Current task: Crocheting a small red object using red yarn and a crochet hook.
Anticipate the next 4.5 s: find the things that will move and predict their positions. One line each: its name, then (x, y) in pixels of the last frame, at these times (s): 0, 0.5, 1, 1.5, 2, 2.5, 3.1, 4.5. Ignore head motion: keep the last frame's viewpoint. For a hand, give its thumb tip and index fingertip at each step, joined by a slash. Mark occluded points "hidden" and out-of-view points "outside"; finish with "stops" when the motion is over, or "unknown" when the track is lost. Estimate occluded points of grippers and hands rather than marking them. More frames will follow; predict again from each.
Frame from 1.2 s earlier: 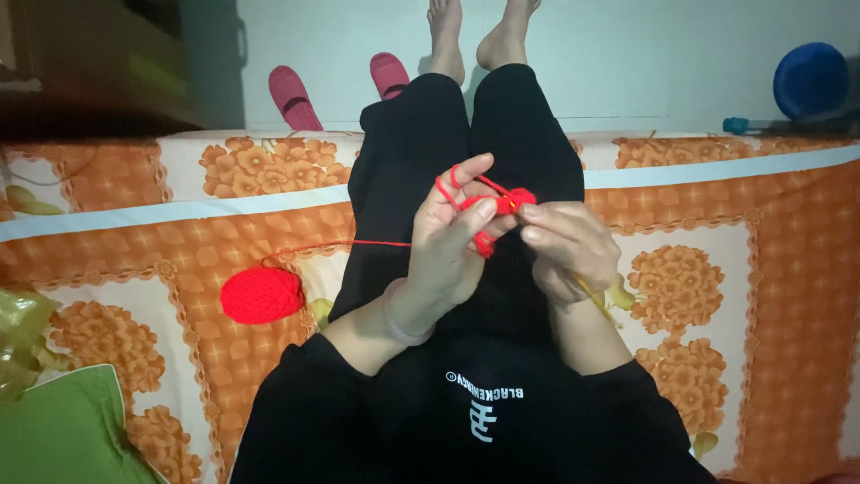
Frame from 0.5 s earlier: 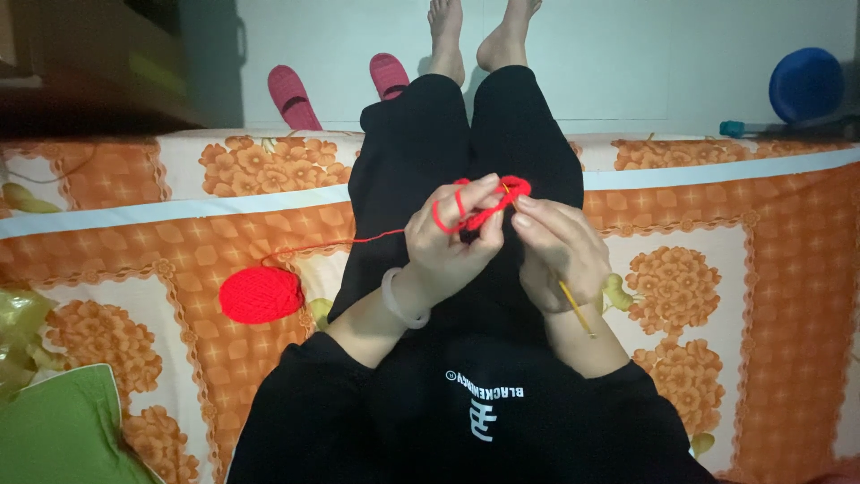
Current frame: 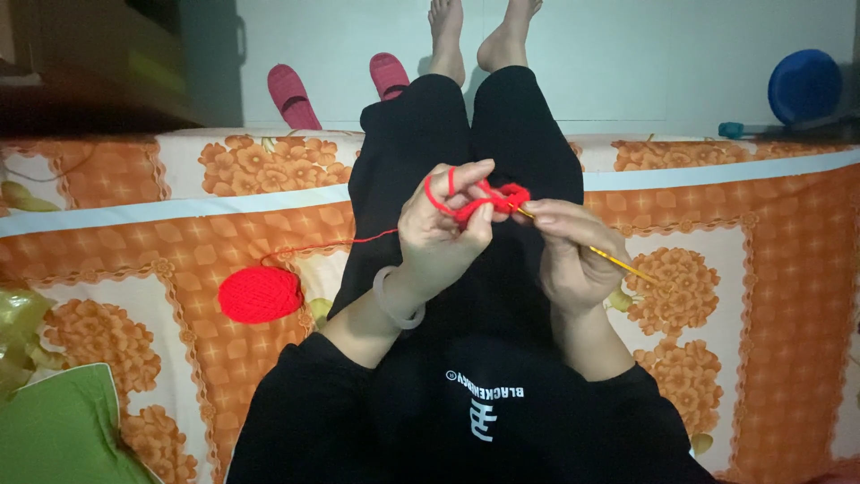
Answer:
gold crochet hook: (580, 245) (576, 215) (581, 222) (578, 229) (594, 234) (611, 230) (603, 226) (598, 232)
small red crochet piece: (496, 203) (493, 212) (490, 209) (501, 217) (509, 212) (503, 222) (511, 211) (504, 207)
left hand: (495, 204)/(490, 167) (500, 209)/(496, 171) (509, 219)/(496, 161) (522, 225)/(510, 170) (512, 220)/(510, 176) (463, 186)/(480, 148) (513, 215)/(466, 121) (518, 210)/(501, 155)
right hand: (541, 219)/(536, 222) (547, 215)/(541, 209) (542, 212)/(535, 208) (545, 220)/(539, 215) (550, 214)/(548, 215) (567, 214)/(560, 215) (559, 209)/(550, 209) (545, 208)/(541, 207)

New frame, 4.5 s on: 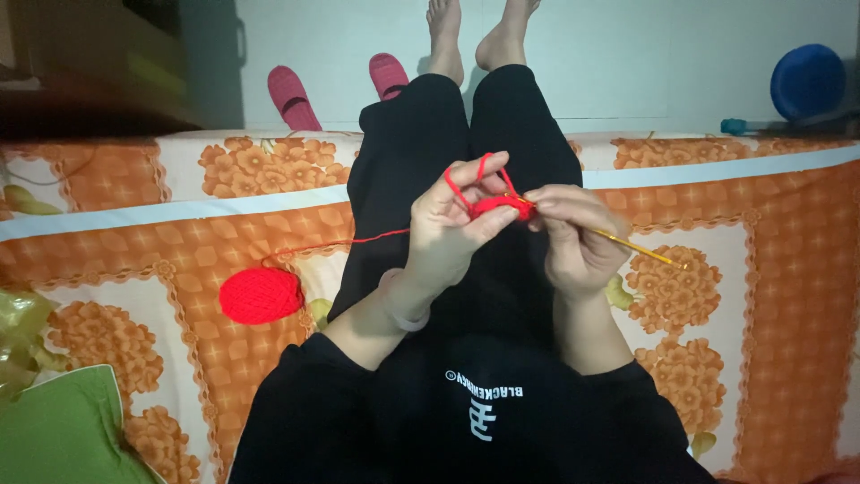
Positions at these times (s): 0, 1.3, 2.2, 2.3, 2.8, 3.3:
gold crochet hook: (595, 231) (569, 205) (567, 203) (555, 197) (564, 212) (579, 219)
small red crochet piece: (501, 207) (515, 193) (516, 197) (516, 196) (501, 211) (495, 209)
left hand: (515, 210)/(497, 155) (520, 205)/(520, 195) (522, 207)/(522, 196) (529, 211)/(527, 199) (505, 214)/(482, 150) (508, 215)/(486, 147)
right hand: (542, 207)/(538, 207) (544, 193)/(543, 186) (542, 194)/(543, 183) (540, 193)/(535, 181) (548, 207)/(546, 197) (551, 211)/(549, 204)

